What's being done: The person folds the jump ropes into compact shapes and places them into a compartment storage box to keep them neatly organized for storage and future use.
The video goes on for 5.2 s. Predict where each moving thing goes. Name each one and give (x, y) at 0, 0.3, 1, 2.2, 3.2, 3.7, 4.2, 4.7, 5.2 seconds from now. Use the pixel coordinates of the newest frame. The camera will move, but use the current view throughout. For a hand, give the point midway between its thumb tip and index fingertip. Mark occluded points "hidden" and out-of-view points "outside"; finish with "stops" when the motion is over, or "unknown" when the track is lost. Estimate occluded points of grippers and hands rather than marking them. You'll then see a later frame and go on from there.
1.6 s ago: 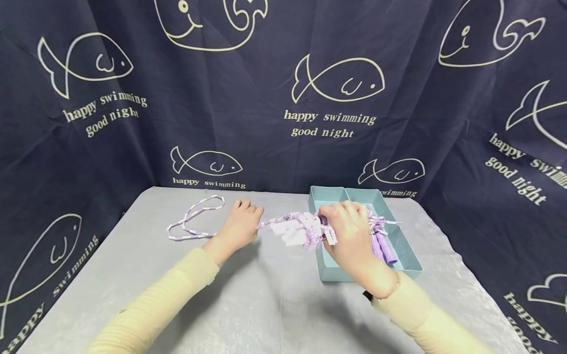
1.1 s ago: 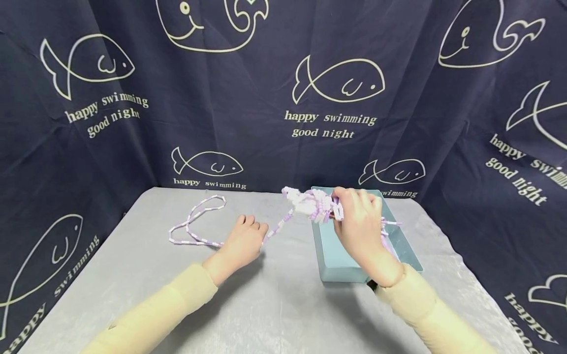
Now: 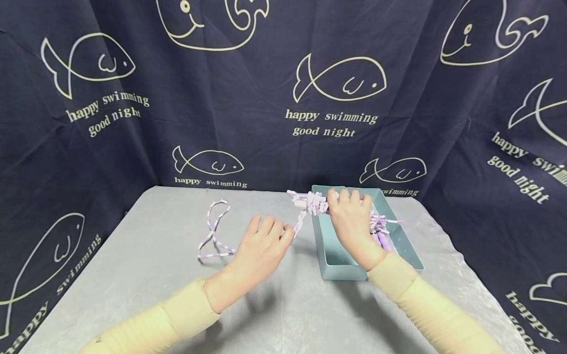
purple and white beaded jump rope: (315, 204) (305, 227) (283, 279) (304, 242) (323, 213) (330, 195) (327, 196) (320, 206) (300, 242)
left hand: (289, 230) (295, 218) (289, 199) (275, 210) (279, 232) (286, 251) (300, 252) (302, 231) (293, 208)
right hand: (342, 196) (324, 215) (301, 252) (323, 228) (343, 208) (352, 198) (354, 195) (345, 203) (320, 227)

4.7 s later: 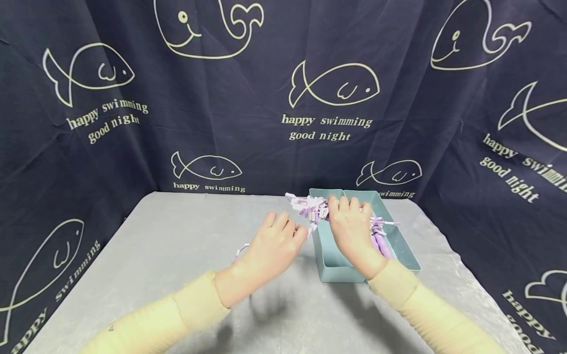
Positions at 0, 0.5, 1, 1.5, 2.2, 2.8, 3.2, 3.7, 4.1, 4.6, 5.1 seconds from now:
purple and white beaded jump rope: (316, 207) (297, 243) (288, 260) (291, 255) (305, 232) (314, 205) (316, 198) (311, 205) (303, 223) (290, 250) (298, 265)
left hand: (298, 233) (290, 210) (279, 203) (275, 199) (258, 211) (272, 233) (281, 236) (288, 234) (292, 225) (286, 206) (260, 183)
right hand: (341, 204) (316, 229) (308, 240) (308, 233) (325, 217) (335, 202) (342, 195) (338, 199) (327, 214) (311, 230) (313, 241)

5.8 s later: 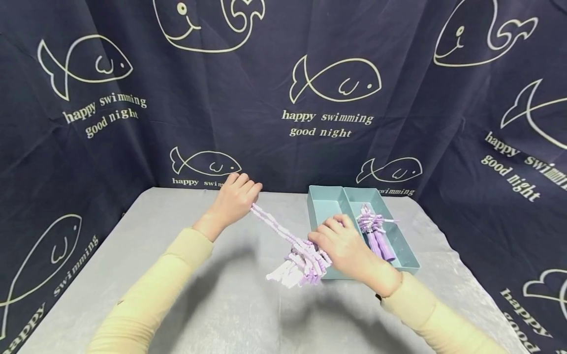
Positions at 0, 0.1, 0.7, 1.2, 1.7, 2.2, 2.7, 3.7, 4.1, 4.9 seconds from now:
purple and white beaded jump rope: (307, 263) (311, 257) (315, 225) (320, 202) (316, 191) (310, 195) (304, 212) (304, 222) (304, 226) (307, 232)
left hand: (260, 187) (262, 190) (271, 210) (279, 226) (279, 234) (294, 242) (301, 235) (300, 219) (302, 221) (305, 226)
right hand: (318, 238) (319, 236) (327, 215) (336, 203) (335, 196) (336, 195) (328, 202) (327, 207) stops

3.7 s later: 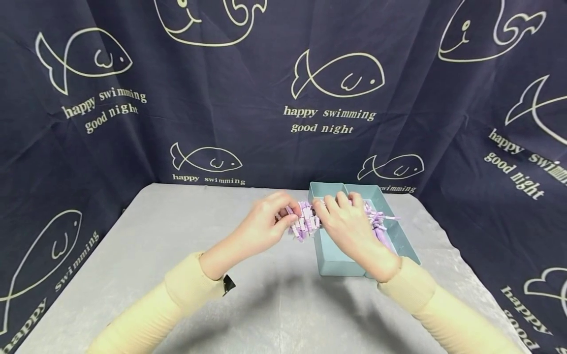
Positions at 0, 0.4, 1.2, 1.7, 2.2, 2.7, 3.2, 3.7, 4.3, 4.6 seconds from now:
purple and white beaded jump rope: (306, 219) (306, 223) (308, 230) (306, 236) (304, 244) (305, 241) (305, 238) (306, 238) (306, 245) (307, 248)
left hand: (302, 217) (304, 218) (307, 224) (307, 231) (299, 238) (296, 231) (297, 225) (302, 228) (301, 244) (301, 247)
right hand: (329, 204) (329, 206) (329, 209) (327, 215) (327, 221) (326, 221) (326, 221) (326, 216) (326, 222) (325, 226)

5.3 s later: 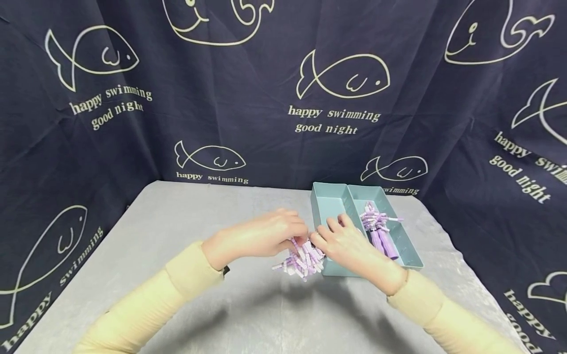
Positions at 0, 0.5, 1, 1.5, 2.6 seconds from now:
purple and white beaded jump rope: (308, 257) (309, 252) (313, 240) (329, 210) (342, 211)
left hand: (300, 247) (293, 216) (296, 207) (279, 203) (259, 226)
right hand: (330, 237) (330, 241) (332, 241) (347, 219) (350, 221)

